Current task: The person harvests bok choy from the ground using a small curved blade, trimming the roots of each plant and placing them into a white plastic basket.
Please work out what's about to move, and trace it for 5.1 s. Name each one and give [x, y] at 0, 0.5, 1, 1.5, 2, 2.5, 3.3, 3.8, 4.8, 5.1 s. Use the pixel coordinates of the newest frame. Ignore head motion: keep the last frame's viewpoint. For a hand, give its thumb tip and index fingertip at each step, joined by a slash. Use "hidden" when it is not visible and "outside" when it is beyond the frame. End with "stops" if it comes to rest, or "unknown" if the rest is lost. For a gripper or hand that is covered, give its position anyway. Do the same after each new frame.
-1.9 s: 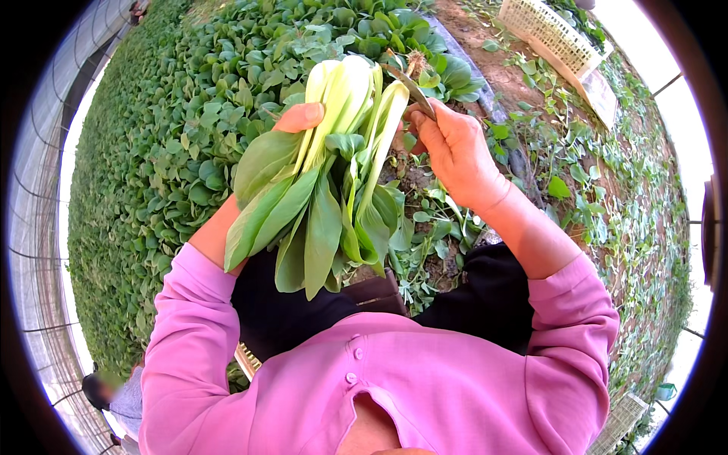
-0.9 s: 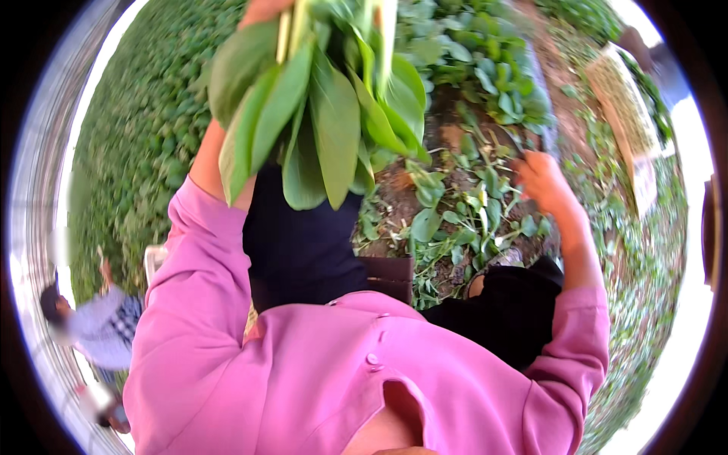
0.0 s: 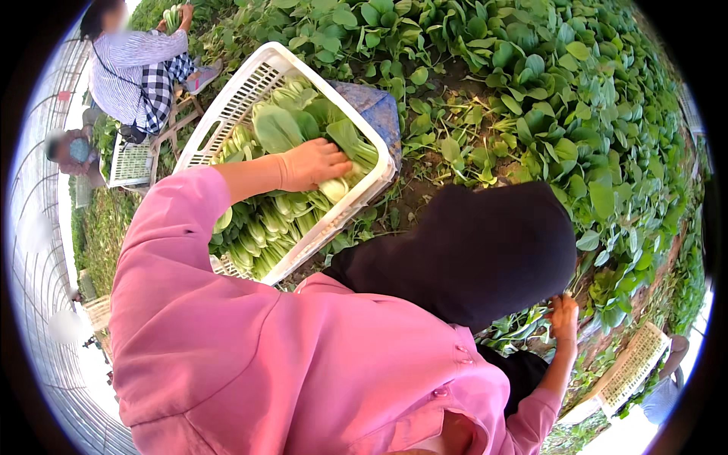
small curved knife: hidden hidden hidden hidden [519, 300] [550, 305] hidden hidden hidden [546, 265]
bunch of bok choy: [298, 142] [319, 159] [297, 148] [297, 148] hidden hidden hidden hidden hidden hidden
leafy weed stalk: hidden hidden [608, 239] [623, 243] [545, 270] [561, 245] stops
left hand: [323, 183]/[348, 170] [322, 195]/[344, 183] [323, 187]/[334, 167] [306, 139]/[311, 136] [452, 132]/[458, 132] [521, 263]/[524, 265] [502, 235]/[512, 243] [503, 235]/[504, 236] [502, 236]/[502, 236] [502, 246]/[506, 249]
right hand: [555, 294]/[551, 300] [541, 281]/[542, 287] [515, 276]/[514, 283] [603, 244]/[604, 244] [534, 292]/[530, 289] [557, 296]/[551, 296] [541, 269]/[543, 270] [530, 263]/[533, 260] [525, 260]/[526, 256] [540, 269]/[542, 267]

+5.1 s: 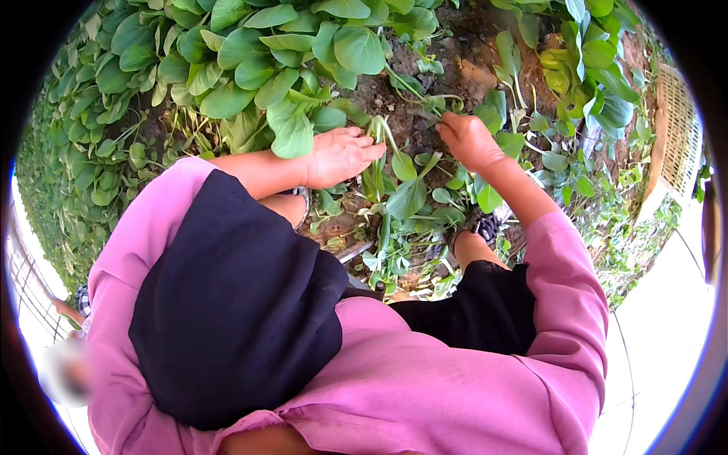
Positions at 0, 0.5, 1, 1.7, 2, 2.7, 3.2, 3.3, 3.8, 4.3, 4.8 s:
small curved knife: [444, 116] [456, 103] [402, 68] [382, 41] [372, 39] [394, 38] [558, 79] [586, 93] [429, 45] [340, 61] [336, 64]
bunch of bok choy: hidden [338, 143] [345, 110] [286, 96] [282, 103] [280, 100] [181, 102] [149, 108] [312, 109] [266, 105] [264, 105]
left hand: [351, 166]/[365, 158] [407, 160]/[397, 146] [373, 97]/[384, 81] [286, 56]/[301, 30] [287, 65]/[302, 34] [295, 62]/[315, 25] [194, 62]/outside [162, 53]/outside [352, 128]/[356, 103] [273, 111]/[276, 73] [277, 114]/[281, 73]
right hand: [439, 131]/[441, 123] [438, 115]/[440, 115] [400, 78]/[403, 89] [380, 48]/[377, 64] [367, 41]/[364, 57] [379, 43]/[373, 56] [530, 71]/[527, 63] [541, 95]/[532, 68] [426, 54]/[409, 66] [339, 66]/[338, 79] [334, 69]/[339, 74]

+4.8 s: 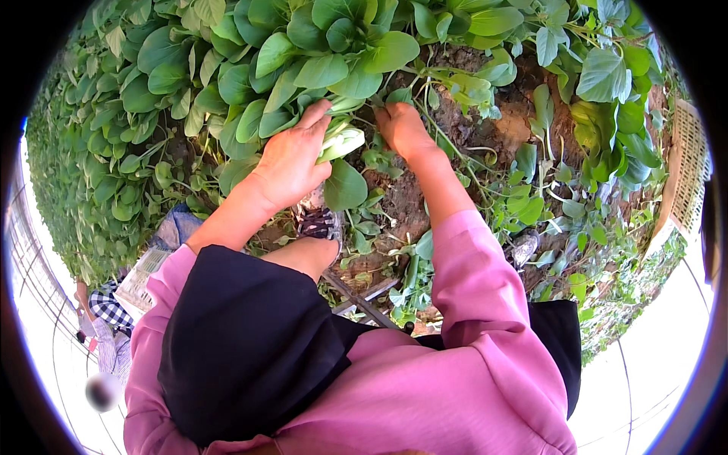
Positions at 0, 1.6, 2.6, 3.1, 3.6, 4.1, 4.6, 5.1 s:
small curved knife: [375, 105] [516, 157] [373, 139] [381, 144] [391, 174] [488, 155] [409, 171] [430, 95]
bunch of bok choy: [307, 150] [287, 206] [283, 179] [286, 187] [285, 197] [301, 232] [320, 229] [360, 126]
left hand: [321, 161]/[326, 117] [305, 239]/[341, 165] [299, 189]/[313, 149] [303, 194]/[316, 153] [301, 202]/[322, 153] [324, 247]/[348, 220] [327, 228]/[368, 179] [374, 157]/[394, 128]
right hand: [374, 111]/[378, 115] [524, 146]/[498, 138] [367, 145]/[365, 161] [376, 148]/[374, 166] [387, 182]/[384, 194] [457, 174]/[462, 166] [380, 218]/[387, 200] [429, 104]/[418, 110]

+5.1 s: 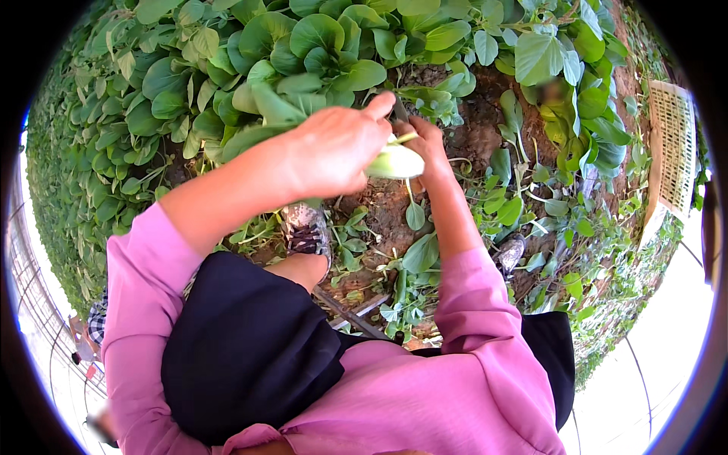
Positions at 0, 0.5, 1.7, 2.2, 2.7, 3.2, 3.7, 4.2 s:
small curved knife: [400, 111] [364, 95] [390, 97] [450, 143] [364, 170] [453, 162] [374, 147] [347, 156]
bunch of bok choy: [336, 142] [274, 127] [275, 174] [295, 229] [294, 233] [288, 234] [295, 188] [282, 192]
left hand: [349, 170]/[366, 142] [283, 144]/[297, 103] [308, 165]/[334, 129] [325, 250]/[341, 234] [321, 208]/[333, 198] [295, 223]/[334, 180] [304, 205]/[312, 174] [292, 215]/[299, 165]
right hand: [400, 120]/[391, 127] [359, 95]/[353, 107] [392, 108]/[366, 105] [453, 163]/[423, 144] [347, 195]/[350, 191] [436, 184]/[439, 184] [376, 164]/[376, 175] [353, 167]/[362, 175]

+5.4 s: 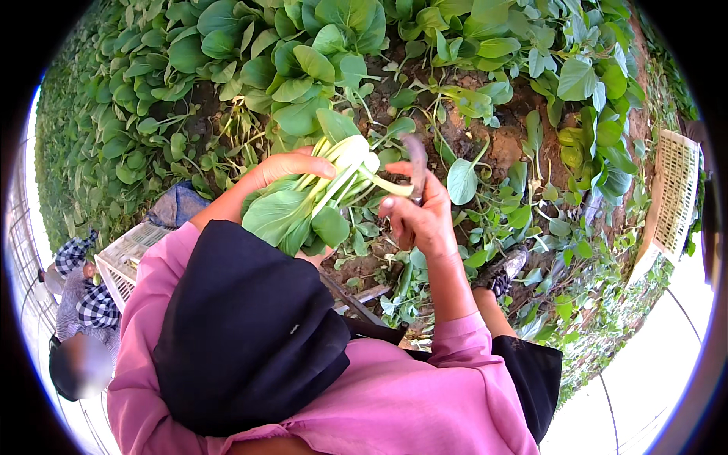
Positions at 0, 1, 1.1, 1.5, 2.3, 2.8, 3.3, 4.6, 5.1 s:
small curved knife: [417, 168] [346, 116] [344, 117] [357, 131] [357, 113] [354, 108] [381, 136] [646, 408] [639, 426]
bunch of bok choy: [316, 193] [270, 127] [268, 128] [268, 127] [273, 145] [274, 148] [276, 150] outside [416, 436]
left hand: [330, 172]/[347, 156] [278, 142]/[303, 99] [278, 133]/[307, 95] [276, 133]/[302, 90] [286, 152]/[304, 99] [284, 168]/[289, 128] [286, 186]/[293, 147] outside outside/[550, 321]
right hand: [385, 196]/[392, 174] [343, 119]/[340, 136] [342, 119]/[339, 136] [350, 130]/[347, 146] [351, 113]/[355, 131] [346, 107]/[346, 125] [371, 146]/[370, 158] [541, 445]/[581, 400] outside/[587, 427]

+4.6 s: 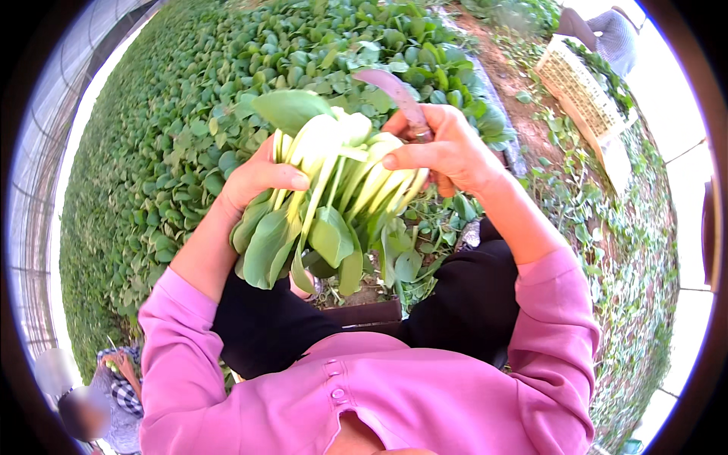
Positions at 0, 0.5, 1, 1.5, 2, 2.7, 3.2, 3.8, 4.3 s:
small curved knife: [405, 105] [441, 108] [426, 101] [398, 137] [411, 135] [478, 126] [451, 155] [467, 138] [471, 133]
bunch of bok choy: [324, 193] [346, 216] [332, 197] [344, 229] [344, 263] [220, 217] [193, 391] [228, 381] [230, 382]
left hand: [306, 178]/[335, 126] [295, 150]/[367, 150] [326, 143]/[377, 139] [349, 188]/[378, 186] [347, 231]/[372, 233] [161, 184]/[186, 158] [182, 383]/[164, 360] [253, 385]/[251, 370] [261, 386]/[255, 369]
right hand: [390, 163]/[390, 143] [414, 154]/[409, 142] [404, 145]/[403, 128] [402, 183]/[405, 176] [400, 179]/[406, 162] [476, 147]/[476, 133] [456, 168]/[459, 167] [468, 149]/[472, 149] [476, 144]/[479, 145]

